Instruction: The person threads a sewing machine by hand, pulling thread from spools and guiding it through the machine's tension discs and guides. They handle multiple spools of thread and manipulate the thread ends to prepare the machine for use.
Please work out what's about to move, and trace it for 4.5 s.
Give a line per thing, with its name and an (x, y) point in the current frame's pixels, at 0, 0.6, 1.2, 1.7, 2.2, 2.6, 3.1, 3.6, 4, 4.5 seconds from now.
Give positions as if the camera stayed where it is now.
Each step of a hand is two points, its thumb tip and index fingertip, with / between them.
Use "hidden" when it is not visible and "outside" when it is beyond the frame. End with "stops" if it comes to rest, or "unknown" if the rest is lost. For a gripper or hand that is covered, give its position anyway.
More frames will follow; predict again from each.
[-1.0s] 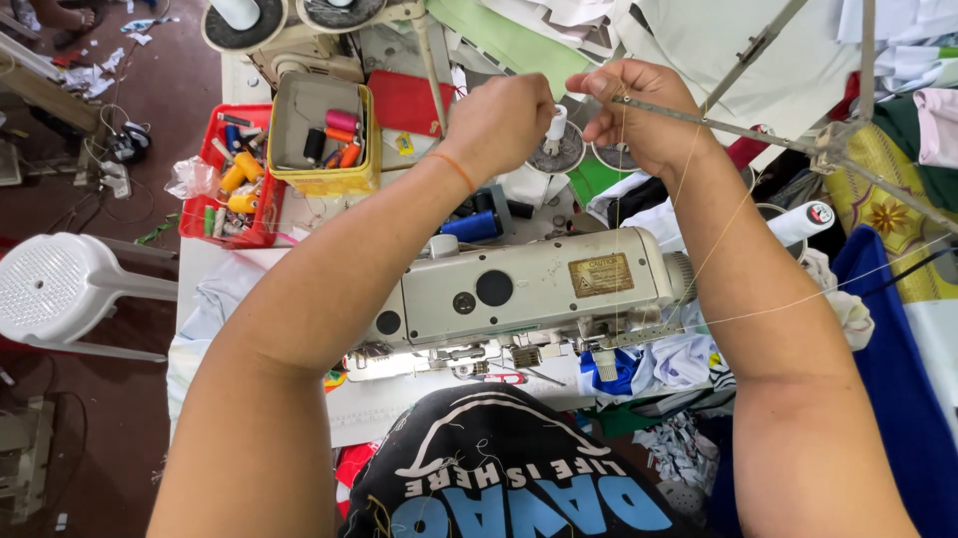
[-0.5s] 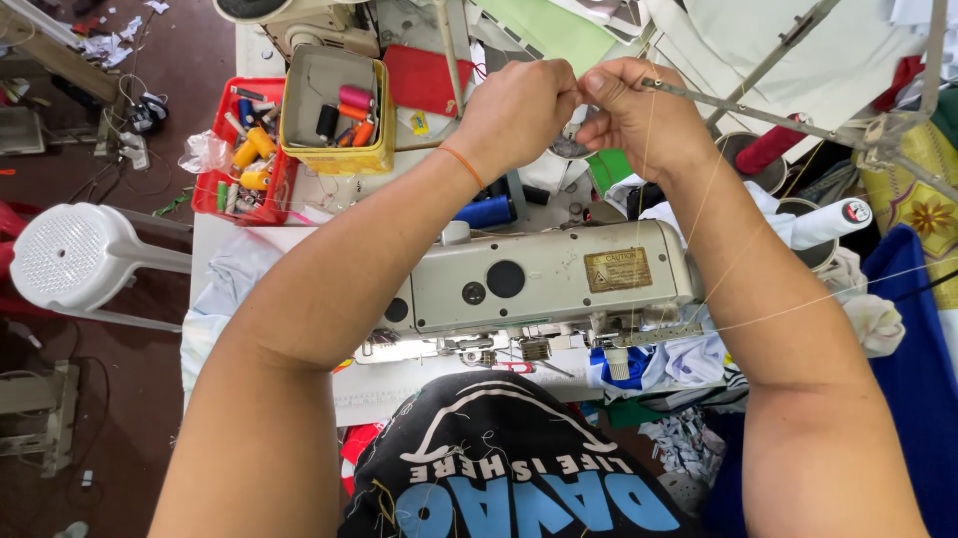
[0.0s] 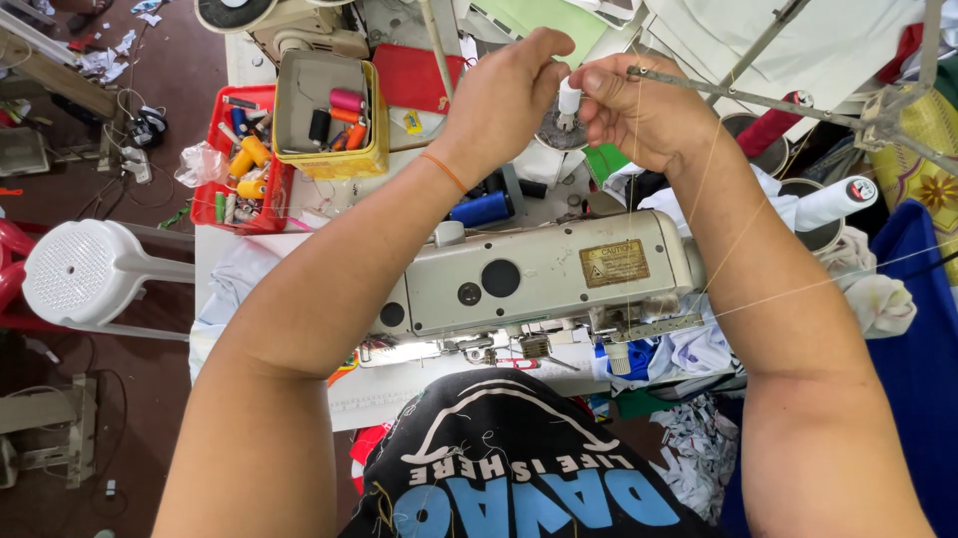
thin sewing thread: (573, 70) (583, 82) (581, 83) (581, 91) (574, 88) (574, 82) (579, 85) (575, 85) (570, 83) (582, 86)
left hand: (555, 69)/(564, 54) (576, 92)/(585, 103) (565, 91)/(571, 107) (587, 106)/(584, 129) (556, 104)/(557, 114) (551, 82)/(563, 82) (573, 89)/(566, 103) (558, 90)/(559, 95) (540, 68)/(543, 75) (575, 89)/(576, 101)
right hand: (581, 74)/(572, 84) (592, 86)/(574, 60) (587, 80)/(581, 60) (584, 83)/(579, 60) (584, 84)/(574, 83) (580, 89)/(581, 101) (583, 85)/(583, 95) (581, 90)/(580, 94) (583, 93)/(581, 100) (594, 80)/(591, 88)

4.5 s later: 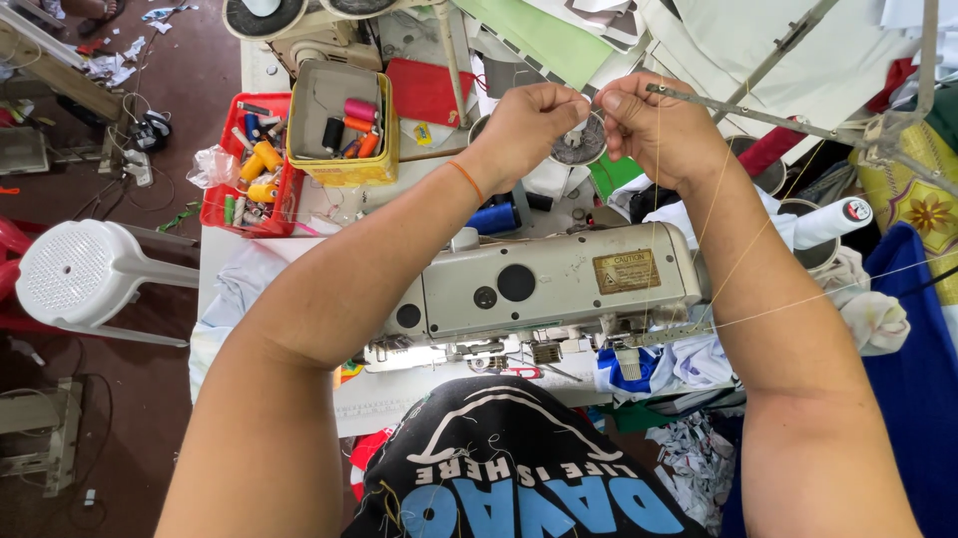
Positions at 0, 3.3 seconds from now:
left hand: (586, 104)/(586, 116) (565, 89)/(576, 94)

